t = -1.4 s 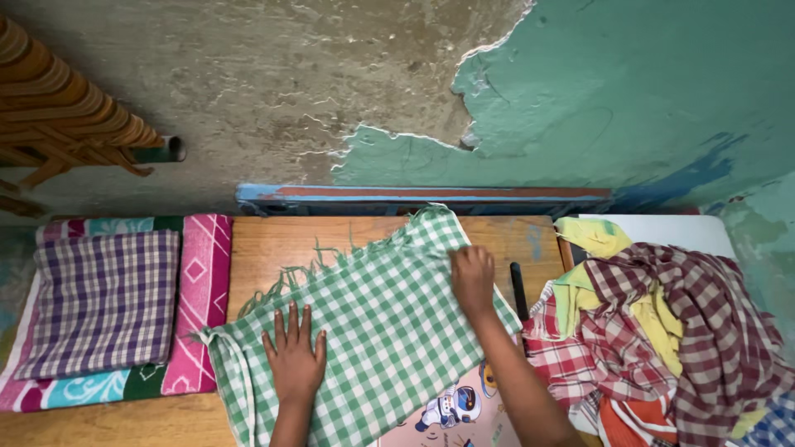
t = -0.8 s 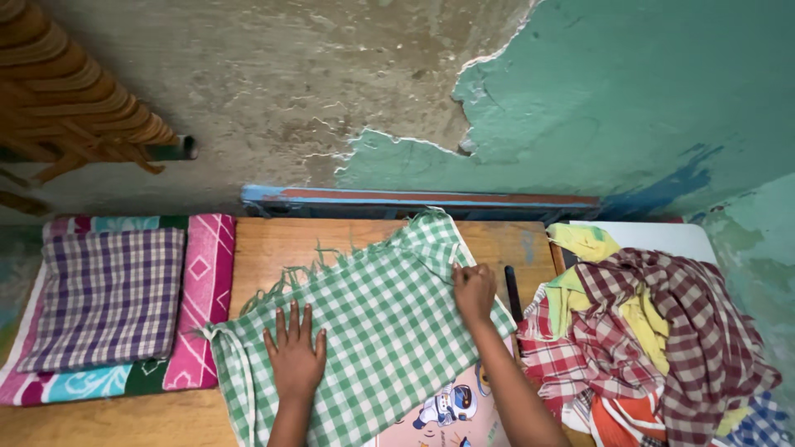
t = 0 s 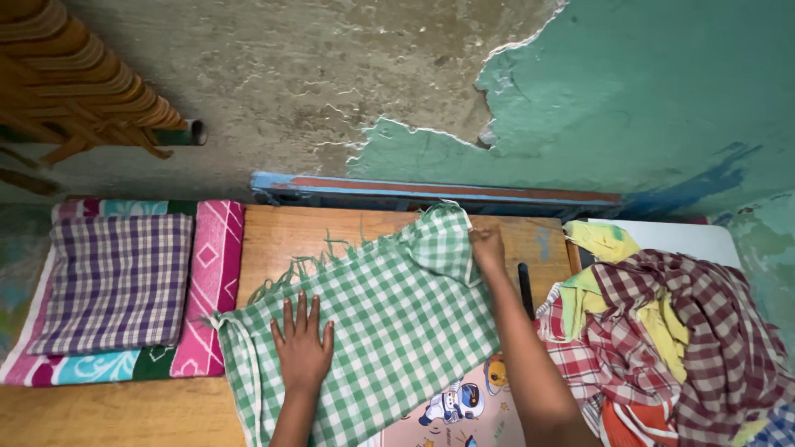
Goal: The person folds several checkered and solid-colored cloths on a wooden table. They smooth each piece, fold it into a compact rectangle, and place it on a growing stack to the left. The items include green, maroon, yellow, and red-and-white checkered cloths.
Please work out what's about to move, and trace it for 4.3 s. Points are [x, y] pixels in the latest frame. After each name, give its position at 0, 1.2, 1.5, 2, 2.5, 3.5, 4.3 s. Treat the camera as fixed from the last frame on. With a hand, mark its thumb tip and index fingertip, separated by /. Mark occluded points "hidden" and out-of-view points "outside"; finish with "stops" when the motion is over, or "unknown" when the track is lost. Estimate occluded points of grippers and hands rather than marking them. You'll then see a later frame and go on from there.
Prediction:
green and white checkered cloth: [370, 325] [370, 320] [369, 322] [366, 321] [430, 300] [394, 311] [403, 325]
left hand: [330, 324]/[314, 296] [325, 315]/[309, 291] [346, 271]/[338, 248] [353, 271]/[344, 258] [358, 219]/[366, 221] [330, 353]/[303, 322] [379, 294]/[378, 257]
right hand: [473, 230]/[479, 232] [466, 277]/[475, 259] [445, 363]/[449, 349] [403, 374]/[403, 369] [532, 348]/[527, 336] [461, 362]/[473, 345] [449, 303]/[442, 277]

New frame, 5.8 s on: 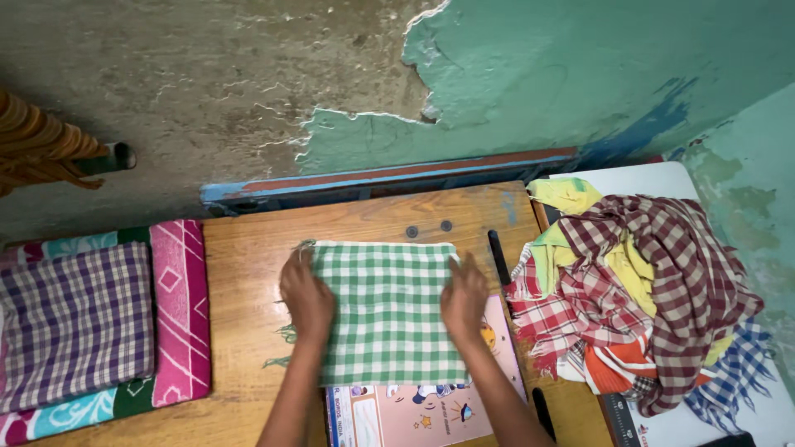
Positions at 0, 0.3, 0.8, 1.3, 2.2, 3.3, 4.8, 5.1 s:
left hand: [317, 280]/[309, 250] [385, 304]/[376, 273] [310, 298]/[289, 279] [333, 299]/[324, 297] [326, 336]/[308, 335] [382, 333]/[367, 302] [344, 316]/[311, 293] [393, 330]/[381, 300]
right hand: [446, 288]/[450, 260] [374, 303]/[382, 276] [458, 287]/[475, 267] [445, 288]/[455, 283] [458, 315]/[463, 304] [386, 320]/[391, 289] [449, 297]/[465, 274] [445, 289]/[450, 281]

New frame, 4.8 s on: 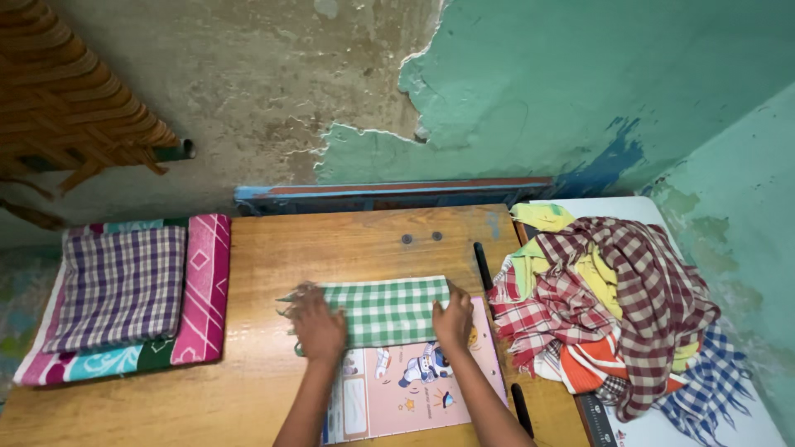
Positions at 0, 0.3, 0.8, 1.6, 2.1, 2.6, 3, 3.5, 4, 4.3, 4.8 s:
green and white checkered cloth: [383, 312] [375, 318] [380, 327] [357, 342] [341, 316] [336, 311] [337, 307] [331, 315] [223, 390] [153, 436] [87, 426]
left hand: [341, 309]/[315, 286] [382, 326]/[374, 300] [380, 344]/[389, 311] [358, 376]/[369, 353] [324, 333]/[327, 346] [332, 324]/[315, 308] [348, 319]/[337, 292] [341, 318]/[326, 293] [272, 380]/[255, 356] [207, 417]/[178, 399] [133, 406]/[91, 400]
right hand: [435, 304]/[451, 286] [433, 298]/[439, 295] [437, 333]/[437, 326] [396, 349]/[383, 327] [370, 309]/[375, 310] [359, 305]/[363, 288] [345, 315]/[344, 289] [357, 316]/[353, 292] [271, 378]/[252, 351] [217, 412]/[194, 394] [177, 417]/[135, 404]

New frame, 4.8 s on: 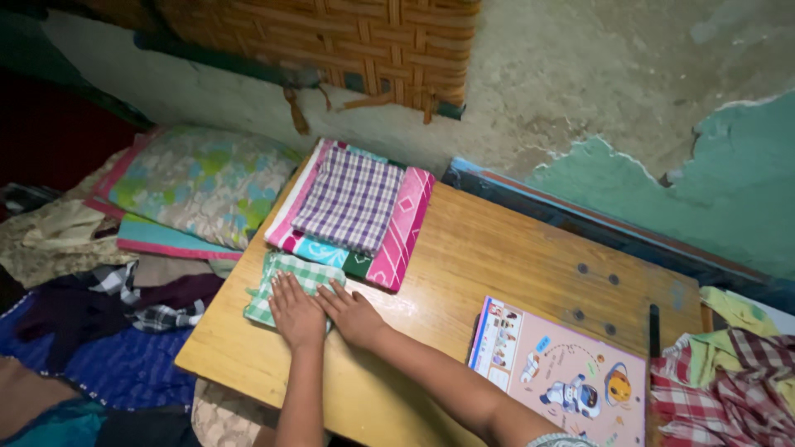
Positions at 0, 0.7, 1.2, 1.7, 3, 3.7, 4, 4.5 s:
maroon checkered cloth: [760, 360] [760, 360] [760, 360] [760, 360] outside [710, 391] [653, 343] [602, 289]
left hand: [309, 294]/[287, 273] [304, 288]/[282, 268] [461, 290]/[456, 267] [644, 358]/[653, 335] [489, 276]/[499, 272] [522, 280]/[528, 276] [422, 227]/[429, 219] [423, 249]/[428, 240]
right hand: [338, 320]/[317, 293] [341, 319]/[316, 289] [468, 313]/[469, 282] [654, 377]/[675, 355] [558, 326]/[556, 317] [619, 437]/[639, 428] outside [535, 314]/[520, 302]

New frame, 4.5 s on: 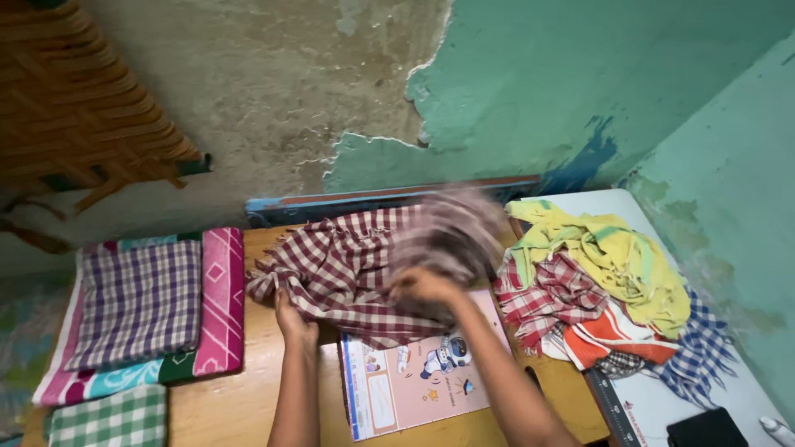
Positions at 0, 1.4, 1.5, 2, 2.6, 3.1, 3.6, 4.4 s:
maroon checkered cloth: [379, 271] [391, 296] [400, 298] [413, 293] [406, 288] [411, 285] [414, 282] [389, 281]
left hand: [283, 292]/[287, 280] [229, 339]/[186, 346] [239, 326]/[199, 320] [308, 302]/[307, 286] [295, 301]/[302, 292] [296, 301]/[300, 296] [313, 284]/[315, 277] [218, 282]/[216, 278]
right hand: [400, 295]/[385, 292] [544, 289]/[543, 286] [538, 285]/[539, 280] [414, 278]/[415, 271] [374, 319]/[372, 312] [333, 278]/[328, 272] [332, 281]/[330, 273] [456, 332]/[460, 317]

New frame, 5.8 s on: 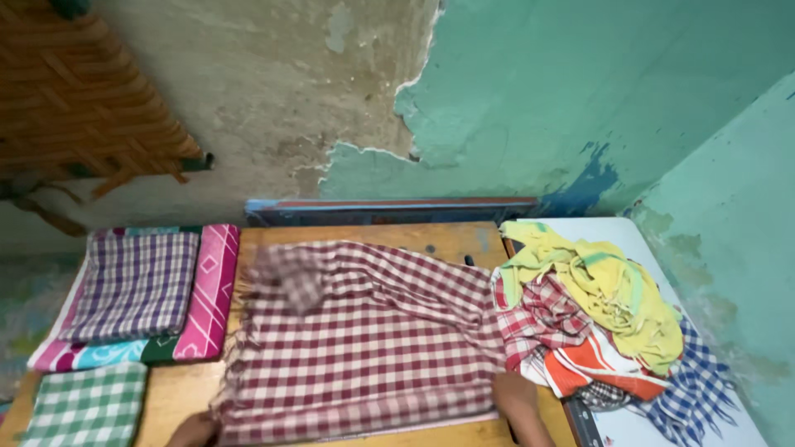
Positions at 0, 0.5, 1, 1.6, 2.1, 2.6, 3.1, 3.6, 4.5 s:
maroon checkered cloth: [366, 341] [330, 193] [349, 326] [357, 332] [359, 332] [357, 325] [352, 319] stops
left hand: [236, 408]/[233, 415] [87, 245]/[80, 250] [154, 401]/[159, 394] [214, 314]/[213, 310] [237, 324]/[237, 321] [245, 332]/[247, 327] [247, 307]/[249, 304] [250, 307]/[254, 305] [244, 303]/[236, 290]
right hand: [499, 385]/[500, 382] [576, 230]/[566, 230] [549, 329]/[544, 323] [502, 284]/[495, 282] [463, 275]/[460, 272] [278, 295]/[265, 290] [251, 267]/[250, 263] [257, 262]/[257, 261] [246, 296]/[242, 289]

